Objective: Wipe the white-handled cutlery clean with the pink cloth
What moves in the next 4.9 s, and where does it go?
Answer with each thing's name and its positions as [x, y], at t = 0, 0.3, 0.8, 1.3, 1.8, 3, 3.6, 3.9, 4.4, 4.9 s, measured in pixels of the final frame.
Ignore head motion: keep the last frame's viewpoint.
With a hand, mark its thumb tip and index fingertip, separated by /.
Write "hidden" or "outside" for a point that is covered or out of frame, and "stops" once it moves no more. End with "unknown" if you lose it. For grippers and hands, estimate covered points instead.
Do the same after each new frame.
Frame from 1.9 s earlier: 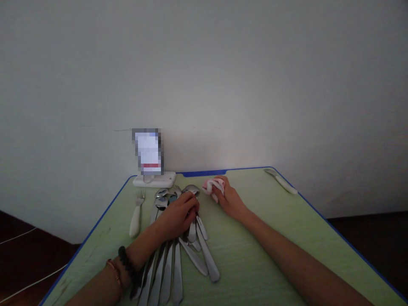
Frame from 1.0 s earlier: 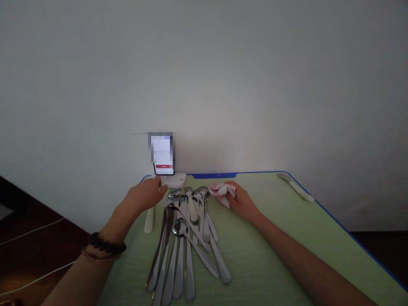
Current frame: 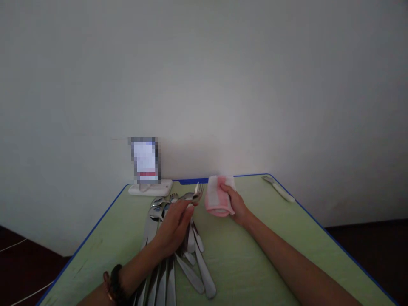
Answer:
white-handled fork: [192, 202] [195, 209] [198, 211] [196, 211] [197, 204] [201, 214] [200, 211] [200, 205] [204, 208] [205, 208]
pink and white cloth: [219, 196] [213, 208] [211, 202] [209, 205] [216, 191] [212, 200] [217, 196] [217, 196] [216, 203] [217, 199]
left hand: [192, 207]/[197, 205] [196, 211]/[195, 221] [194, 211]/[196, 219] [197, 215]/[197, 217] [196, 215]/[197, 201] [198, 222]/[205, 213] [199, 220]/[204, 210] [198, 219]/[203, 208] [201, 225]/[207, 214] [198, 229]/[212, 210]
right hand: [220, 186]/[216, 188] [212, 199]/[211, 198] [213, 197]/[210, 195] [208, 199]/[205, 196] [217, 187]/[216, 183] [207, 199]/[206, 199] [219, 193]/[217, 189] [222, 183]/[221, 191] [212, 200]/[210, 196] [217, 196]/[216, 191]

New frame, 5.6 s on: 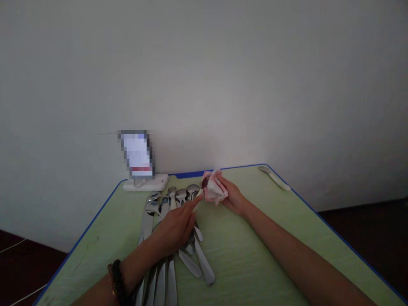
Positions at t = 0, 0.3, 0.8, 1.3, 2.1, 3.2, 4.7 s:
pink and white cloth: [215, 187] [210, 194] [211, 195] [213, 196] [214, 197] [214, 197] [210, 195]
left hand: [194, 214]/[203, 194] [197, 217]/[205, 197] [199, 221]/[208, 200] [199, 221]/[208, 200] [199, 222]/[208, 200] [200, 223]/[207, 201] [197, 220]/[209, 206]
right hand: [215, 174]/[210, 178] [207, 186]/[205, 187] [210, 182]/[207, 194] [207, 183]/[206, 194] [206, 186]/[207, 193] [206, 185]/[205, 194] [207, 182]/[206, 191]

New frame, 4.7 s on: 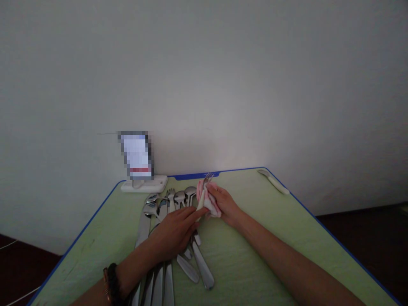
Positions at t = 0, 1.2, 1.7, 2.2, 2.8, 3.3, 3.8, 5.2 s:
left hand: [196, 223]/[208, 209] [190, 211]/[196, 196] [192, 212]/[195, 196] [197, 221]/[201, 201] [196, 218]/[201, 200] [196, 220]/[200, 210] [198, 221]/[197, 221] [198, 218]/[195, 222]
right hand: [206, 184]/[205, 193] [213, 180]/[210, 184] [208, 184]/[206, 189] [206, 186]/[203, 192] [212, 178]/[206, 186] [207, 187]/[204, 194] [204, 196]/[201, 198] [203, 200]/[198, 200]

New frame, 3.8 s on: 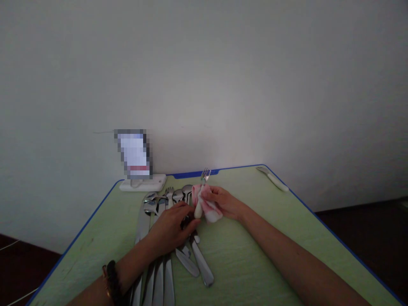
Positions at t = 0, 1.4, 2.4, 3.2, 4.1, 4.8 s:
white-handled fork: [201, 196] [200, 196] [200, 195] [191, 200] stops
pink and white cloth: [208, 203] [206, 203] [211, 190] [208, 194] [209, 196] [209, 197]
left hand: [197, 219]/[196, 219] [197, 216]/[194, 220] [191, 211]/[190, 219] [189, 206]/[193, 194] [191, 209]/[195, 196] [191, 210]/[195, 198]
right hand: [203, 194]/[200, 196] [201, 198]/[197, 198] [209, 182]/[208, 183] [203, 187]/[205, 184] [205, 191]/[203, 188] [203, 189]/[200, 190]

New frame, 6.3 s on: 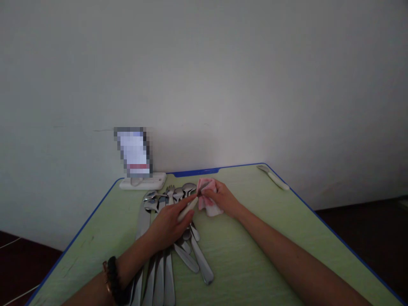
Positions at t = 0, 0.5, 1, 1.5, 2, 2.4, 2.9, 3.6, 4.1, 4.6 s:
white-handled fork: [194, 201] [194, 202] [194, 202] [194, 202] [194, 201] [197, 194] stops
pink and white cloth: [210, 197] [210, 197] [210, 197] [210, 197] [210, 193] [211, 188] [209, 191] [197, 194] [198, 197] [198, 194]
left hand: [192, 211]/[196, 195] [192, 212]/[196, 196] [192, 211]/[196, 196] [191, 212]/[196, 196] [193, 210]/[197, 195] [190, 210]/[194, 194] [196, 212]/[188, 221] stops
right hand: [204, 191]/[202, 188] [206, 192]/[202, 189] [205, 191]/[201, 189] [206, 192]/[202, 190] [207, 185]/[206, 183] [211, 176]/[208, 178] [213, 172]/[208, 182] [205, 191]/[200, 189] [202, 194]/[197, 190] [202, 186]/[199, 185]

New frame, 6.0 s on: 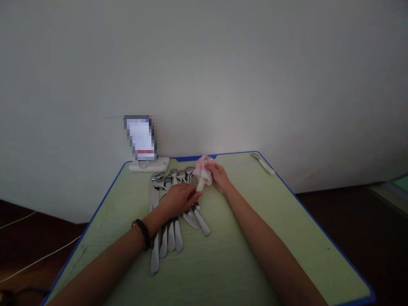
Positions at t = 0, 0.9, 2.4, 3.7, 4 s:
white-handled fork: [202, 180] [200, 179] [197, 175] stops
left hand: [199, 194]/[192, 198] [195, 185]/[192, 184] [194, 183]/[194, 177] [195, 183]/[198, 182] [191, 182]/[198, 183]
right hand: [205, 167]/[203, 167] [204, 163]/[203, 163] [205, 159]/[204, 160] [206, 159]/[205, 158] [202, 163]/[199, 162]

